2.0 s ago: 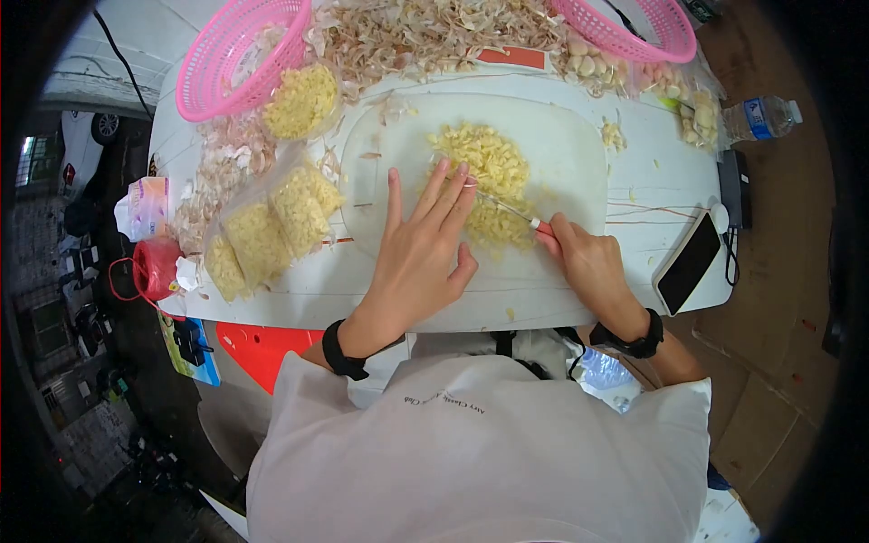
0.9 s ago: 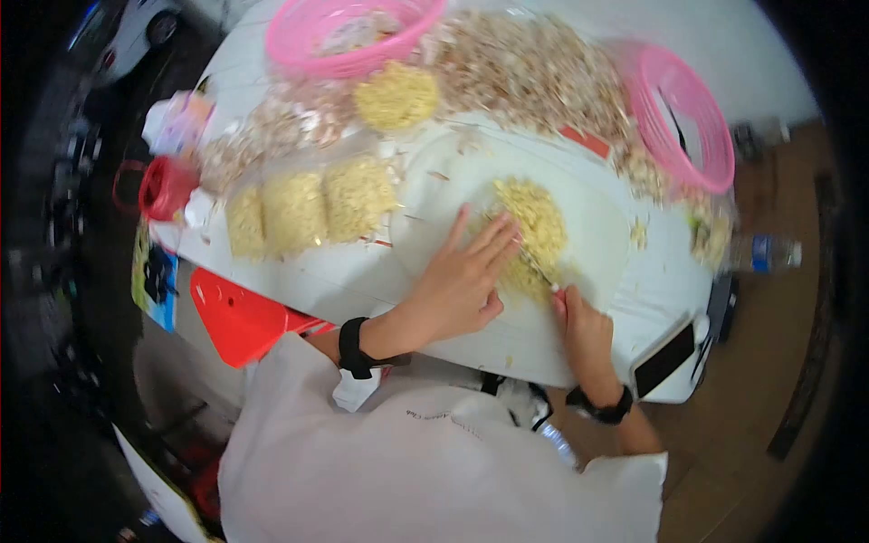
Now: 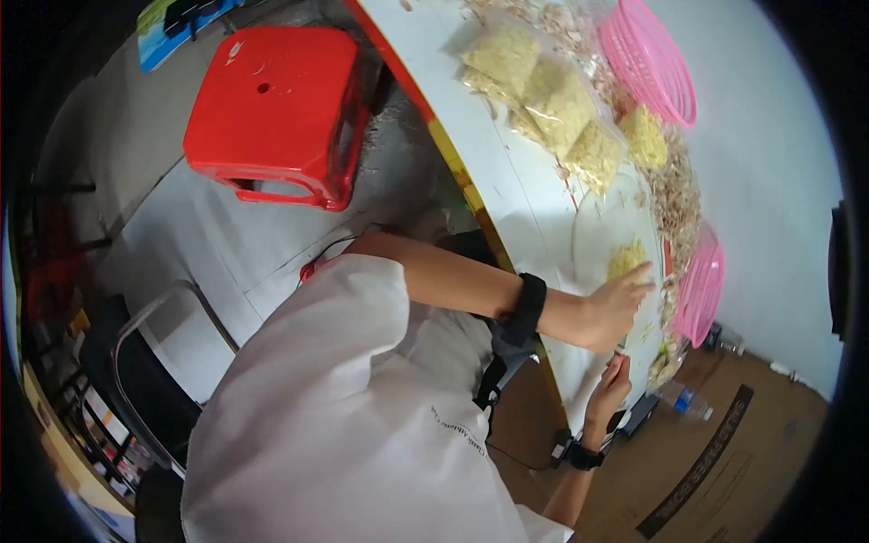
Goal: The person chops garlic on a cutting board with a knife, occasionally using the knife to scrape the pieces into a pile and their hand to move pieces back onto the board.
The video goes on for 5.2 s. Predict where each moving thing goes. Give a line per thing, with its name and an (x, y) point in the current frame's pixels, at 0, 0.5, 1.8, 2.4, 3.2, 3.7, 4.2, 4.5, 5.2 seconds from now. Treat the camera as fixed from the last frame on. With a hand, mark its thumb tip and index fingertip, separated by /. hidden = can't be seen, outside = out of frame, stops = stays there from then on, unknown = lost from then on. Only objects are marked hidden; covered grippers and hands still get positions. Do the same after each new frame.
small knife with red handle: (621, 348) (598, 343) (602, 348) (603, 348) (635, 323) (619, 318) (617, 319) (623, 320) (616, 319)
left hand: (607, 338)/(627, 306) (577, 328)/(613, 310) (591, 333)/(625, 325) (596, 336)/(627, 327) (655, 256)/(683, 251) (666, 246)/(683, 255) (658, 251)/(681, 263) (655, 245)/(675, 257) (645, 239)/(661, 252)
right hand: (617, 357)/(610, 358) (596, 360)/(599, 367) (602, 367)/(605, 370) (600, 367)/(603, 370) (631, 343)/(629, 349) (614, 335)/(614, 347) stops

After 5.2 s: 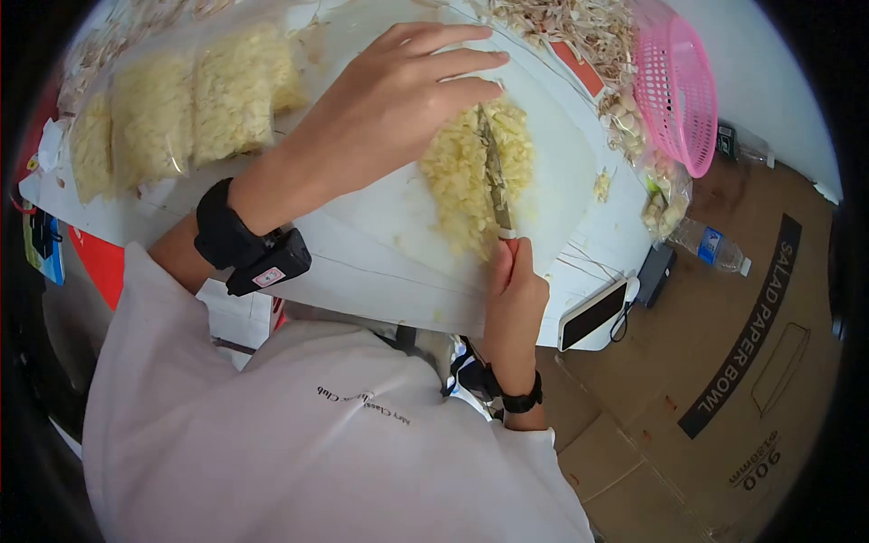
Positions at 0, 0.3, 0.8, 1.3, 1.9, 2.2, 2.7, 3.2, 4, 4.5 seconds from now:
small knife with red handle: (501, 212) (531, 209) (531, 213) (530, 205) (528, 200) (554, 205) (539, 196) (524, 187) stops
left hand: (433, 92)/(488, 88) (417, 83)/(483, 66) (414, 85)/(486, 63) (407, 83)/(480, 59) (414, 88)/(492, 58) (404, 85)/(492, 59) (408, 97)/(488, 78) (419, 88)/(491, 72) (414, 78)/(501, 61) (417, 97)/(491, 67)
right hand: (499, 247)/(506, 257) (523, 241)/(522, 249) (522, 243)/(524, 250) (528, 237)/(530, 245) (524, 230)/(529, 239) (549, 233)/(549, 242) (537, 225)/(545, 237) (523, 216)/(531, 232) (523, 220)/(534, 235) (521, 226)/(528, 233)

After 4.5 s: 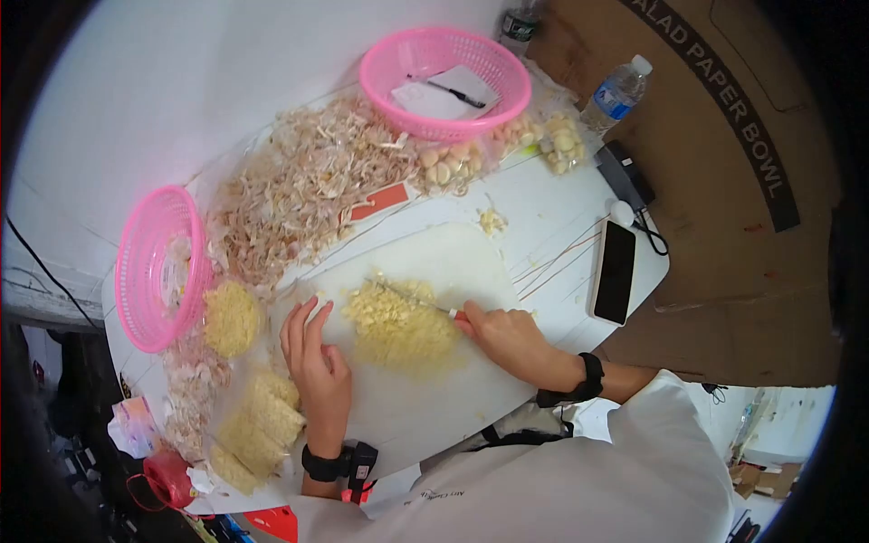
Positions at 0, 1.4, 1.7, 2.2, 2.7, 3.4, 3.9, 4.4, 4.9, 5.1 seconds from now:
small knife with red handle: (439, 308) (422, 308) (427, 302) (432, 292) (422, 302) (423, 334) (419, 342) (425, 322) (420, 340) (420, 340)
left hand: (325, 353)/(327, 307) (309, 355)/(314, 307) (314, 351)/(316, 311) (311, 352)/(316, 310) (307, 345)/(305, 312) (309, 349)/(303, 307) (311, 352)/(311, 308) (323, 354)/(319, 317) (314, 356)/(311, 322) (313, 358)/(312, 325)
right hand: (456, 327)/(473, 319) (440, 324)/(457, 313) (442, 318)/(462, 313) (447, 308)/(466, 302) (437, 321)/(456, 315) (438, 350)/(456, 345) (436, 361)/(462, 355) (438, 338)/(455, 333) (438, 356)/(455, 351) (436, 355)/(455, 351)

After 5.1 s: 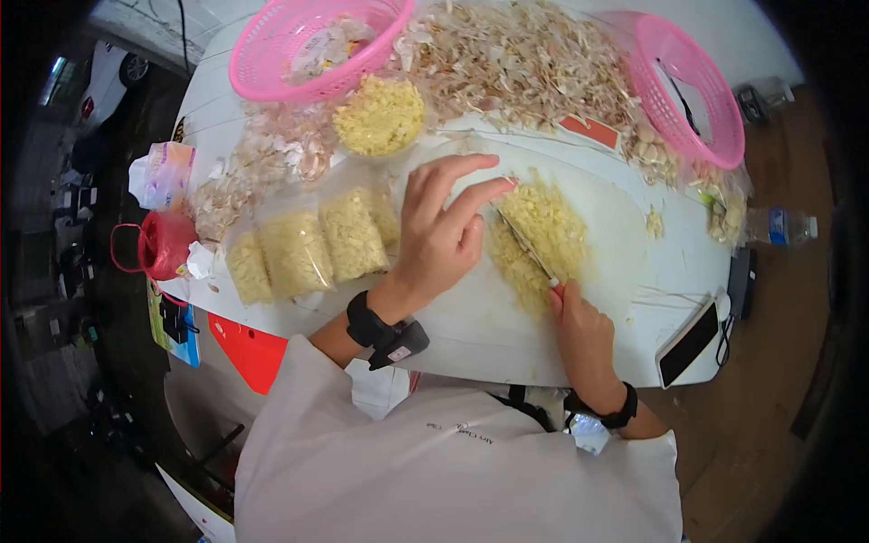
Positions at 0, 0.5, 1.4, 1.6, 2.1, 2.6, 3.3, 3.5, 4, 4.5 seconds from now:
small knife with red handle: (545, 270) (548, 295) (537, 294) (537, 289) (553, 285) (567, 280) (566, 274) (554, 267) (551, 267) (543, 264)
right hand: (549, 293)/(566, 303) (553, 317)/(571, 328) (546, 318)/(564, 327) (543, 311)/(561, 319) (557, 309)/(576, 317) (570, 303)/(587, 314) (571, 298)/(586, 307) (560, 292)/(577, 301) (554, 294)/(573, 301) (547, 287)/(567, 295)

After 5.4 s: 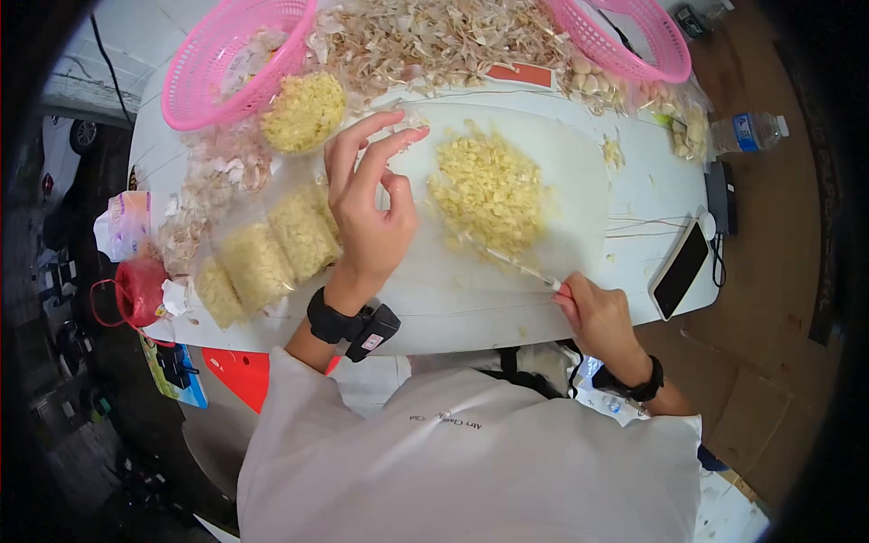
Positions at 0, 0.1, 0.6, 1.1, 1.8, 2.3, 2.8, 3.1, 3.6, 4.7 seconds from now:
small knife with red handle: (539, 276) (548, 295) (550, 238) (541, 236) (528, 232) (556, 222) (564, 209) (551, 209) (535, 197) (521, 192)
left hand: (379, 180)/(411, 133) (382, 180)/(417, 134) (383, 176)/(415, 132) (387, 174)/(414, 133) (400, 174)/(437, 138) (400, 174)/(432, 138) (399, 174)/(433, 143) (397, 173)/(435, 142) (399, 172)/(426, 146) (400, 165)/(413, 138)
right hand: (550, 295)/(571, 294) (561, 309)/(582, 302) (566, 255)/(587, 250) (552, 257)/(570, 256) (534, 256)/(554, 265) (561, 245)/(576, 257) (570, 237)/(578, 240) (564, 247)/(572, 210) (554, 237)/(546, 188) (544, 229)/(534, 183)

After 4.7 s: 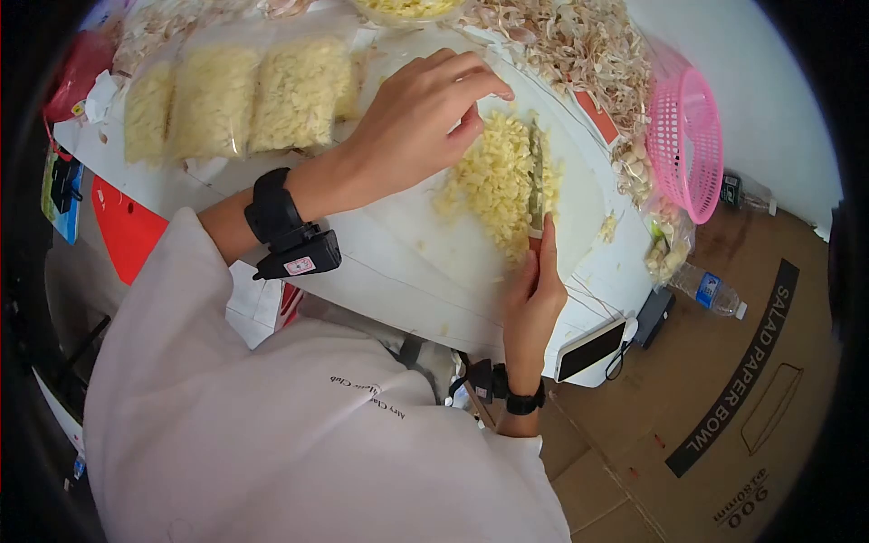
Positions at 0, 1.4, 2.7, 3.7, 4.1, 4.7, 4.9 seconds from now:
small knife with red handle: (536, 210) (556, 226) (555, 249) (536, 221) (530, 195) (514, 164) (530, 174)
left hand: (466, 105)/(503, 94) (472, 109)/(497, 108) (469, 102)/(520, 84) (476, 103)/(520, 83) (474, 102)/(521, 79) stops
right hand: (531, 255)/(555, 213) (546, 270)/(575, 228) (539, 290)/(568, 257) (515, 278)/(555, 232) (516, 260)/(546, 210) (509, 239)/(533, 178) (515, 245)/(547, 184)

